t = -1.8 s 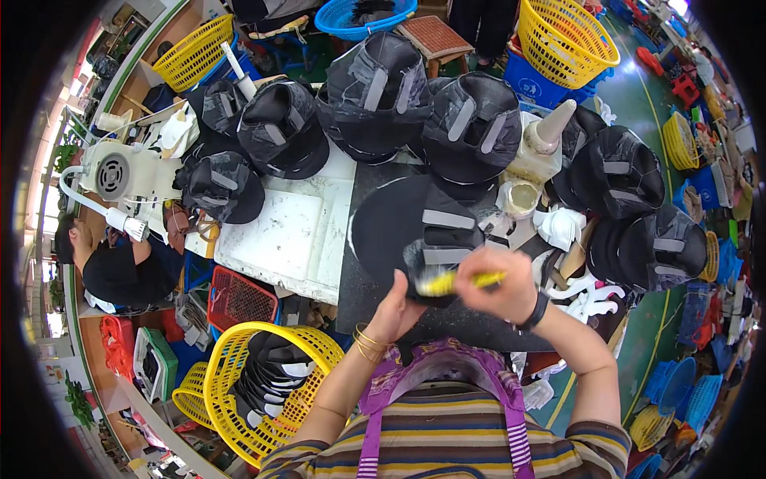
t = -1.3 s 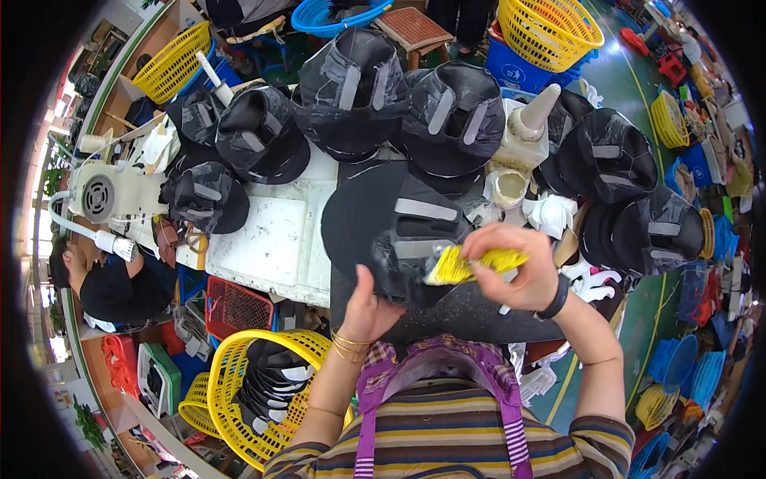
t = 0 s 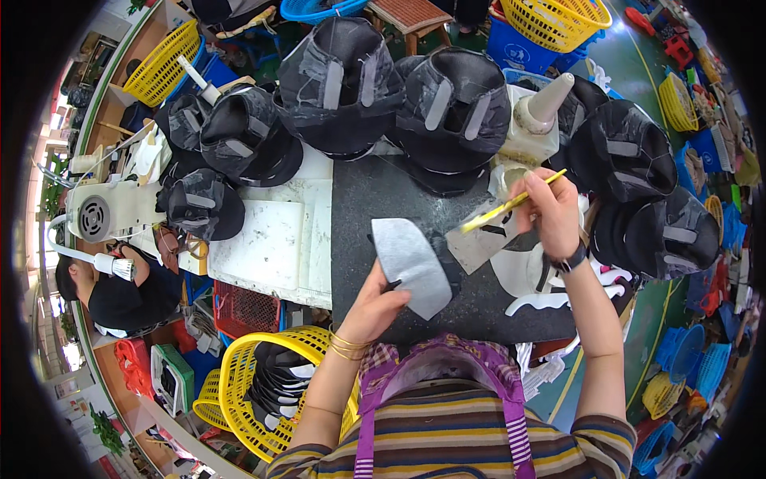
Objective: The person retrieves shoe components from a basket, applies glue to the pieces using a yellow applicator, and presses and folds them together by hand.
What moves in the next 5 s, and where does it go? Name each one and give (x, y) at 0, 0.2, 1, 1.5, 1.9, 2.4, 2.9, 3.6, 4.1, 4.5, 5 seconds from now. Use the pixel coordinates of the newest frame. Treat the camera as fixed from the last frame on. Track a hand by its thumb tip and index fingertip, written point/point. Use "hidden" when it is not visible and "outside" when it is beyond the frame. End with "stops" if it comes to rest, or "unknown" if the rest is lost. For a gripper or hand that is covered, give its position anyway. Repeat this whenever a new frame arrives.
yellow glue brush: (509, 205) (491, 251) (462, 298) (497, 219) (474, 286) (408, 312) (459, 257) (429, 254) (431, 232) (372, 267) (490, 210)
black shoe upper with gray strips: (409, 263) (406, 262) (417, 275) (408, 271) (413, 286) (410, 301) (394, 296) (391, 289) (404, 247) (368, 231) (136, 79)
left hand: (405, 292)/(401, 246) (408, 297)/(403, 238) (404, 293)/(409, 252) (376, 264)/(400, 253) (360, 260)/(392, 253) (353, 273)/(384, 264) (346, 272)/(380, 260) (354, 306)/(369, 294) (354, 307)/(357, 303) (367, 282)/(376, 278) (148, 117)/(157, 126)
right hand: (526, 180)/(519, 191) (487, 220)/(494, 233) (461, 292)/(469, 284) (513, 200)/(506, 204) (485, 285)/(468, 273) (443, 292)/(423, 293) (447, 264)/(435, 248) (430, 258)/(424, 245) (441, 233)/(433, 223) (394, 264)/(371, 249) (483, 227)/(482, 196)

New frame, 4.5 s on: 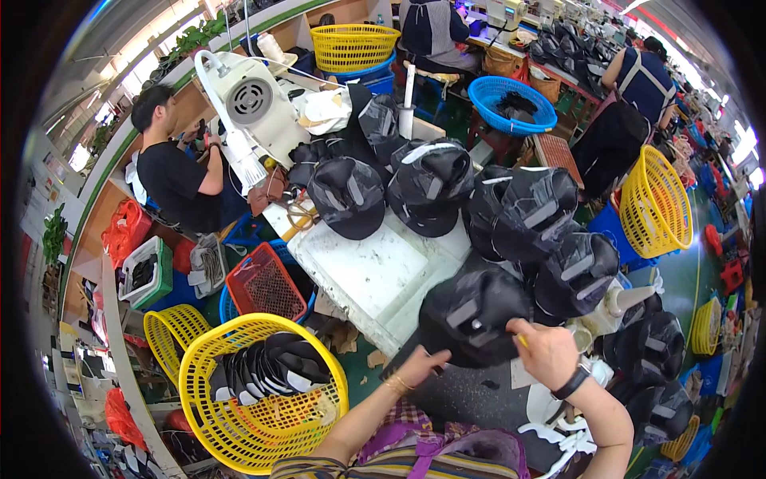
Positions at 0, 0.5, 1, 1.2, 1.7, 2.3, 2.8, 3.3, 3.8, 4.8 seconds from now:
yellow glue brush: (523, 341) (564, 349) (584, 364) (574, 365) (577, 360) stops
black shoe upper with gray strips: (476, 316) (388, 46) (380, 123) stops
stack of black shoe uppers: (269, 368) (269, 368) (269, 368) (269, 368) (269, 368) (264, 370) (271, 373) (282, 376) (236, 380) (422, 292)
left hand: (445, 352)/(449, 353) (369, 85)/(368, 99) (322, 140)/(319, 143) (335, 255)/(340, 249) (409, 425)/(394, 412) (273, 395)/(269, 391) (248, 394)/(247, 404) (246, 401)/(256, 401) (201, 446)/(198, 418) (409, 365)/(413, 353)
right hand: (516, 348)/(510, 331) (549, 356)/(558, 336) (579, 363)/(587, 359) (576, 384)/(579, 357) (442, 387)/(431, 380) (289, 371)/(311, 355) (304, 369)/(317, 356) (303, 369)/(315, 356) (280, 368)/(273, 354) (473, 376)/(493, 361)

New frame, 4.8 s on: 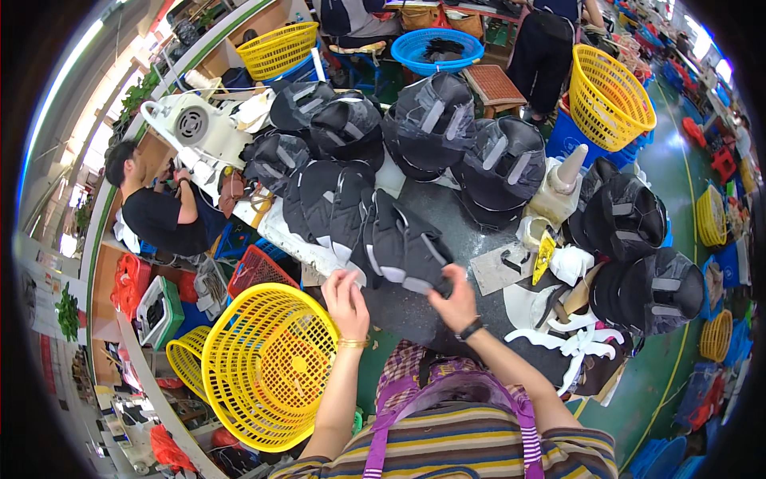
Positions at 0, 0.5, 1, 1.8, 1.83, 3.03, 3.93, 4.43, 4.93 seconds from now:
yellow glue brush: (543, 256) (543, 256) (543, 256) (541, 256) (541, 253) (531, 301) (550, 245) (557, 248) (582, 233)
black shoe upper with gray strips: (415, 251) (458, 259) (502, 245) (455, 286) (455, 287) (472, 254) (451, 247) (475, 235) (504, 252)
left hand: (356, 288)/(354, 274) (431, 275)/(438, 249) (441, 283)/(471, 285) (437, 286)/(436, 279) (433, 285)/(437, 281) (444, 273)/(484, 275) (453, 273)/(459, 250) (476, 264)/(475, 241) (504, 281)/(500, 237)
right hand: (430, 291)/(445, 271) (485, 286)/(493, 267) (538, 259)/(534, 247) (541, 270)/(532, 260) (543, 267)/(535, 255) (519, 326)/(526, 302) (542, 244)/(550, 244) (569, 230)/(568, 229) (586, 242)/(589, 228)

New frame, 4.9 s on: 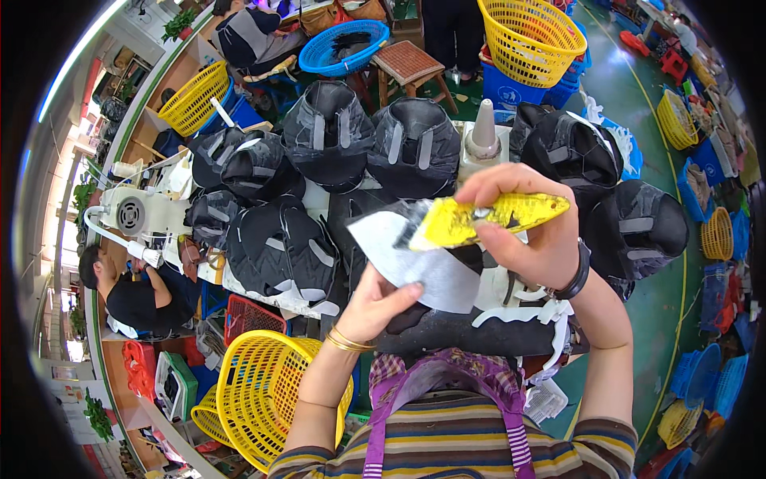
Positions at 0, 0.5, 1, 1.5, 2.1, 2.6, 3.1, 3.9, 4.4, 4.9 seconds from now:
yellow glue brush: (481, 220) (452, 258) (460, 265) (436, 258) (432, 263) (477, 246) (365, 307) (469, 285) (441, 343) (451, 320)
black shoe upper with gray strips: (413, 257) (395, 244) (426, 277) (421, 301) (421, 309) (410, 309) (386, 313) (212, 212) stops
black shoe upper with gray strips: hidden hidden hidden hidden hidden hidden hidden (400, 278) (404, 286) (417, 272)
left hand: (418, 290)/(409, 240) (387, 292)/(393, 232) (404, 307)/(406, 249) (359, 291)/(412, 274) (398, 305)/(407, 288) (385, 319)/(397, 288) (344, 331)/(362, 290) (208, 229)/(205, 231) (372, 310)/(361, 289) (388, 295)/(381, 277)
right hand: (484, 233)/(487, 213) (444, 268)/(453, 246) (457, 270)/(467, 257) (429, 261)/(445, 251) (441, 257)/(435, 248) (484, 249)/(469, 239) (392, 313)/(366, 299) (445, 280)/(457, 270) (412, 340)/(425, 319) (432, 302)/(439, 292)

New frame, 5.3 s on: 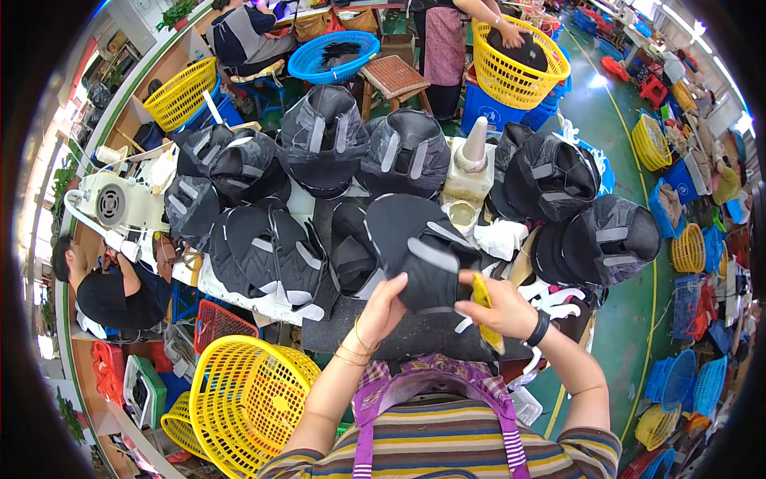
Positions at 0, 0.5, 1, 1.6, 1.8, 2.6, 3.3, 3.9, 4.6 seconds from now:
yellow glue brush: (486, 314) (497, 275) (474, 216) (443, 309) (469, 280) (498, 258) (514, 236) (480, 285) (458, 224)
black shoe upper with gray strips: (419, 251) (404, 252) (400, 278) (402, 269) (388, 262) (403, 247) (405, 251) (432, 280) (417, 298)
left hand: (400, 280)/(421, 268) (385, 274)/(391, 257) (405, 314)/(407, 291) (425, 328)/(430, 305) (418, 324)/(417, 292) (414, 284)/(415, 243) (400, 265)/(396, 232) (387, 257)/(428, 254) (381, 285)/(406, 277)
right hand: (464, 308)/(465, 281) (474, 265)/(470, 263) (469, 208)/(473, 216) (437, 315)/(453, 300) (464, 280)/(474, 265) (486, 273)/(508, 251) (502, 236)/(508, 223) (450, 282)/(453, 264) (471, 210)/(468, 215)

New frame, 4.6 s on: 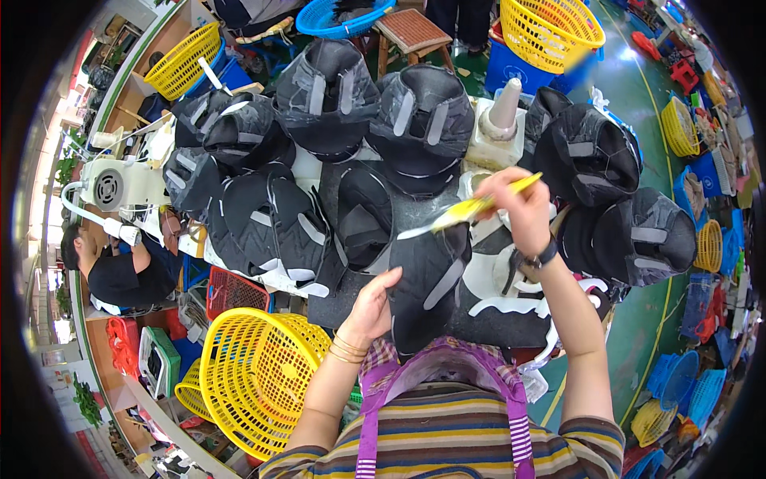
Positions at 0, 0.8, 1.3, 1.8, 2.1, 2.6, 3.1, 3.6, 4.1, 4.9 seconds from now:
yellow glue brush: (479, 204) (449, 339) (399, 294) (351, 300) (334, 327) (453, 202) (442, 282) (423, 281) (471, 297) (474, 228)
black shoe upper with gray strips: (429, 281) (413, 286) (394, 312) (375, 310) (374, 305) (225, 166) (183, 180) stops
black shoe upper with gray strips: (364, 216) (364, 216) (364, 216) (364, 216) (364, 216) (364, 216) (364, 216) (373, 210) (385, 234) (395, 262)
left hand: (388, 268)/(416, 260) (348, 264)/(391, 258) (330, 275)/(374, 271) (329, 352)/(361, 301) (335, 331)/(352, 286) (180, 192)/(164, 169) (167, 195)/(165, 197) (390, 244)/(387, 232) (373, 232)/(386, 219) (372, 280)/(419, 270)
right hand: (495, 188)/(491, 194) (459, 332)/(442, 335) (409, 302)/(389, 293) (344, 330)/(358, 315) (346, 306)/(342, 299) (425, 205)/(437, 200) (418, 271)/(437, 255) (404, 260)/(411, 253) (442, 276)/(445, 279) (472, 203)/(479, 221)

